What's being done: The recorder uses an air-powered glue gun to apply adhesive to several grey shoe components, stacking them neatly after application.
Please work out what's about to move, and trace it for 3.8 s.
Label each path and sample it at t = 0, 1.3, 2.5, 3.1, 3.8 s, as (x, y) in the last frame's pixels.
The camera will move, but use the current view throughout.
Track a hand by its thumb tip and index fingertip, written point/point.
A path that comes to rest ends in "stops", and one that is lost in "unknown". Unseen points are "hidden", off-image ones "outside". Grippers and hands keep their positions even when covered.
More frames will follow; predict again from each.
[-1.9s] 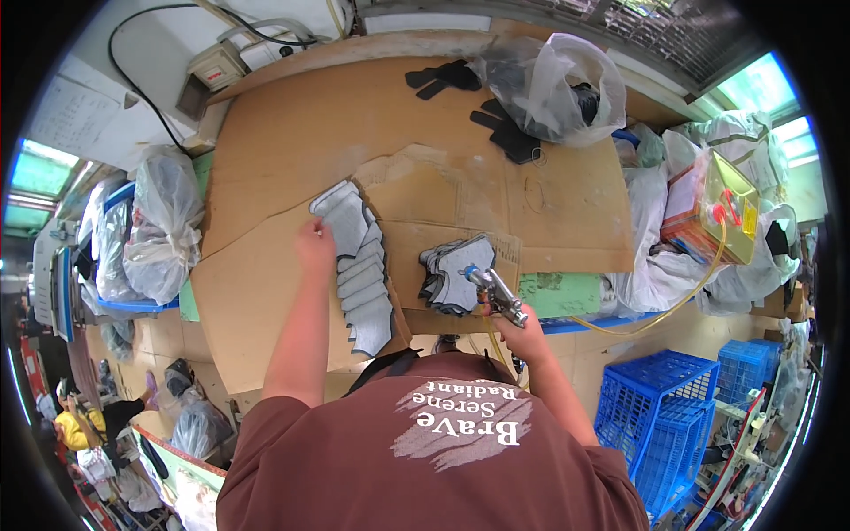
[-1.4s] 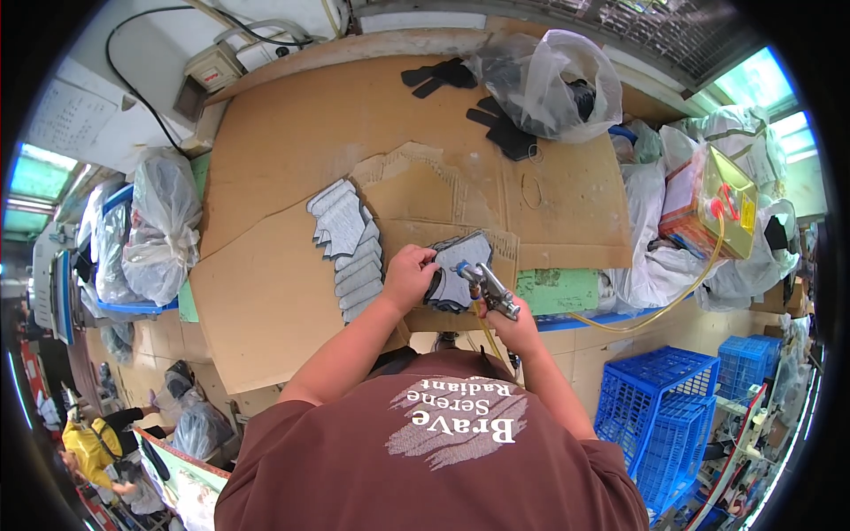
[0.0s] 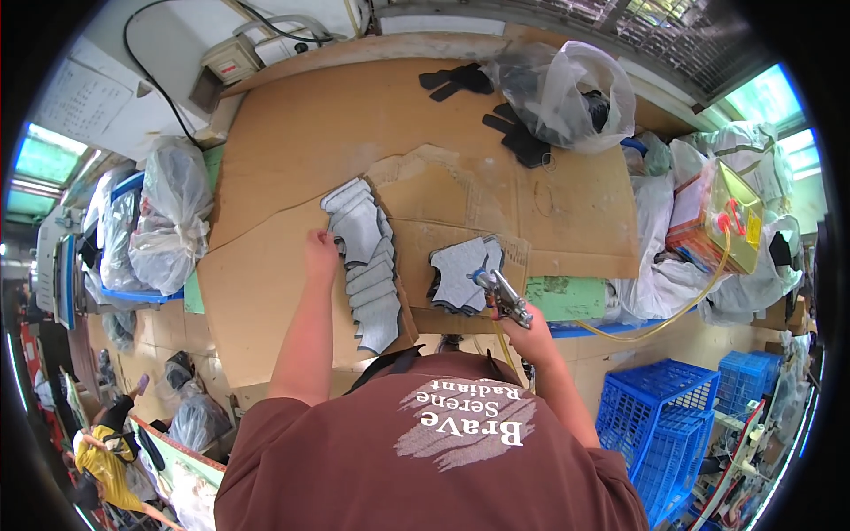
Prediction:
metal glue spray gun: (503, 295) (512, 288) (499, 292) (526, 282) (509, 292)
grey shoe component: (458, 273) (471, 278) (361, 244) (361, 244) hidden
grey shoe component: hidden hidden (470, 272) (478, 274) (366, 248)
left hand: (333, 235)/(329, 234) (441, 267)/(443, 264) (450, 275)/(444, 267) (447, 274)/(440, 271) (349, 249)/(345, 244)
right hand: (502, 322)/(496, 311) (510, 315)/(505, 306) (499, 318)/(493, 309) (518, 305)/(513, 297) (506, 318)/(500, 308)

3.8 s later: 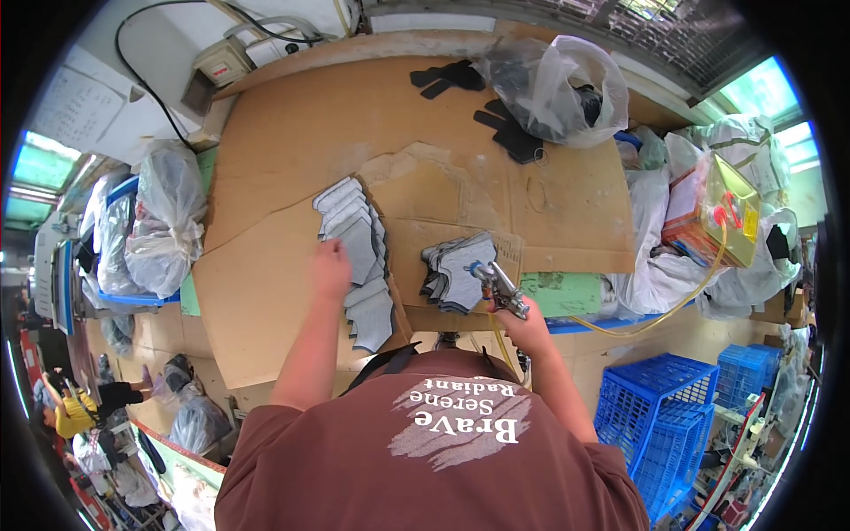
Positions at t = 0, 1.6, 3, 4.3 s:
metal glue spray gun: (502, 288) (514, 285) stops
grey shoe component: (462, 273) (386, 268) (358, 268) hidden
grey shoe component: hidden (465, 274) (451, 270) (359, 281)
left hand: (340, 249)/(336, 244) (361, 270)/(358, 268) (416, 270)/(413, 269) (438, 268)/(435, 259)

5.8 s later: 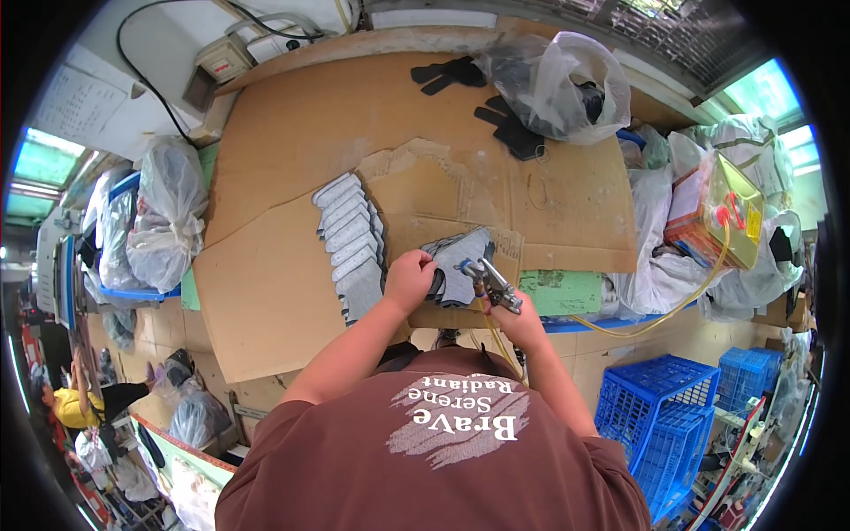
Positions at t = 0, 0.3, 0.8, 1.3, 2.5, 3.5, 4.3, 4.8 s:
metal glue spray gun: (494, 284) (516, 277) (509, 282) (491, 286) (515, 278) (489, 283) (516, 273) (504, 282)
grey shoe component: (458, 265) (462, 266) (374, 296) (372, 305) hidden hidden hidden hidden
grey shoe component: hidden hidden (460, 265) (460, 265) (425, 284) (364, 317) stops
grey shoe component: hidden hidden hidden hidden (466, 260) (455, 262) (460, 262) (345, 212)
left hand: (434, 265)/(428, 261) (434, 264)/(428, 264) (349, 301)/(347, 297) (361, 284)/(356, 277) (392, 286)/(391, 281) (426, 267)/(420, 260) (432, 264)/(428, 258) (319, 212)/(318, 208)
right hand: (494, 311)/(485, 298) (510, 303)/(505, 295) (503, 309)/(496, 298) (491, 310)/(484, 300) (509, 304)/(503, 293) (493, 311)/(480, 297) (508, 296)/(503, 290) (499, 309)/(493, 297)

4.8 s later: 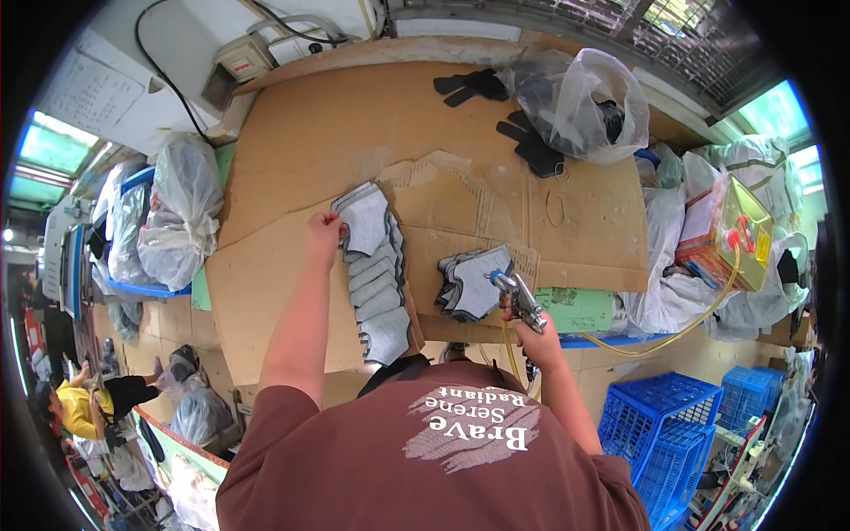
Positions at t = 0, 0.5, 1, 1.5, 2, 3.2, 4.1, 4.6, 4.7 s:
metal glue spray gun: (521, 299) (512, 303) (501, 300) (531, 294) (522, 299) (530, 297) (508, 304) (511, 299) (519, 296)
grey shoe component: (478, 283) (478, 283) (476, 282) (479, 282) (367, 226) (364, 225) hidden hidden hidden
grey shoe component: hidden hidden hidden hidden (477, 282) (480, 282) (369, 240) stops
left hand: (338, 219)/(337, 214) (423, 255)/(416, 248) (455, 278)/(452, 268) (452, 274)/(450, 267) (340, 221)/(340, 219) (452, 274)/(447, 266) (397, 252)/(392, 247) (454, 275)/(454, 262) (454, 275)/(453, 262)

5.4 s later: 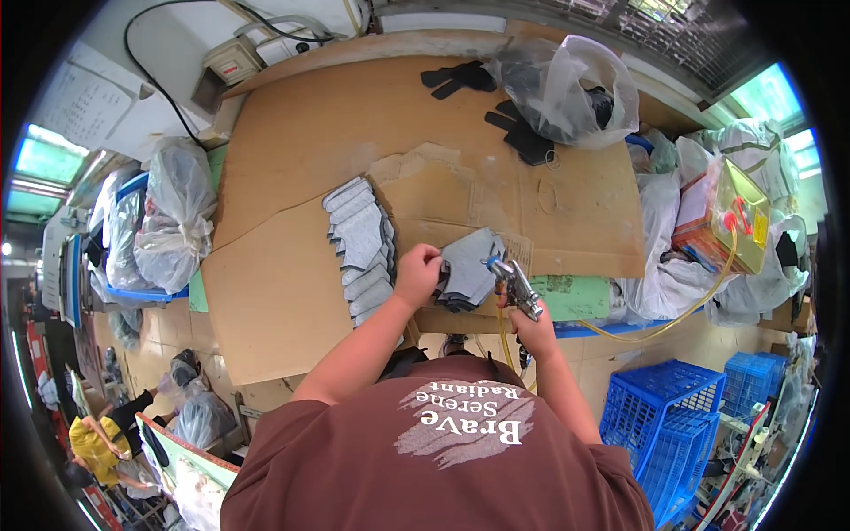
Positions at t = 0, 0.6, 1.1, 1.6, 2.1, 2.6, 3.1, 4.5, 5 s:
metal glue spray gun: (518, 285) (503, 287) (501, 289) (525, 285) (504, 289) (503, 288) (530, 282) (521, 284) (521, 286)
grey shoe component: (469, 265) (364, 251) (364, 251) (364, 251) hidden hidden hidden hidden hidden
grey shoe component: hidden (467, 272) (467, 272) (460, 268) (366, 264) (366, 264) (366, 264) hidden hidden
grey shoe component: hidden hidden hidden hidden (470, 270) (471, 268) (474, 269) (371, 277) hidden
grey shoe component: hidden hidden hidden hidden hidden hidden hidden (474, 269) (408, 282)
left hand: (438, 261)/(436, 257) (335, 248)/(333, 242) (440, 262)/(441, 253) (430, 264)/(430, 259) (335, 259)/(334, 253) (440, 260)/(439, 251) (450, 258)/(449, 253) (448, 271)/(447, 259) (374, 279)/(378, 275)

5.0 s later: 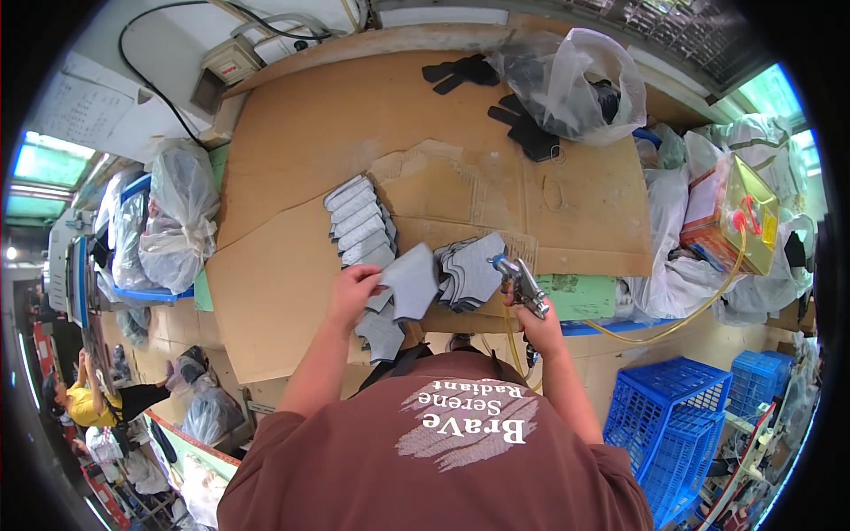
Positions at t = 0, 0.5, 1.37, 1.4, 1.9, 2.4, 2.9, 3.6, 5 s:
metal glue spray gun: (525, 284) (502, 290) (528, 285) (527, 286) (496, 291) (495, 286) (525, 278) (512, 282) (498, 287)
grey shoe component: (410, 280) (368, 286) (368, 286) (368, 286) hidden hidden hidden hidden hidden
grey shoe component: (478, 267) (478, 267) (468, 265) (463, 263) (375, 299) (375, 299) (375, 299) hidden hidden
grey shoe component: hidden hidden hidden hidden (469, 270) (469, 270) (474, 271) (385, 328) (368, 310)
left hand: (376, 277)/(381, 274) (416, 274)/(415, 266) (437, 266)/(439, 259) (432, 266)/(433, 260) (350, 296)/(351, 290) (450, 273)/(447, 257) (448, 270)/(447, 262) (356, 321)/(356, 318) (444, 269)/(438, 261)
right hand: (517, 310)/(511, 298) (501, 314)/(494, 303) (518, 308)/(512, 296) (518, 309)/(512, 297) (498, 315)/(493, 309) (494, 310)/(490, 303) (517, 300)/(513, 291) (509, 308)/(500, 294) (496, 310)/(492, 302)

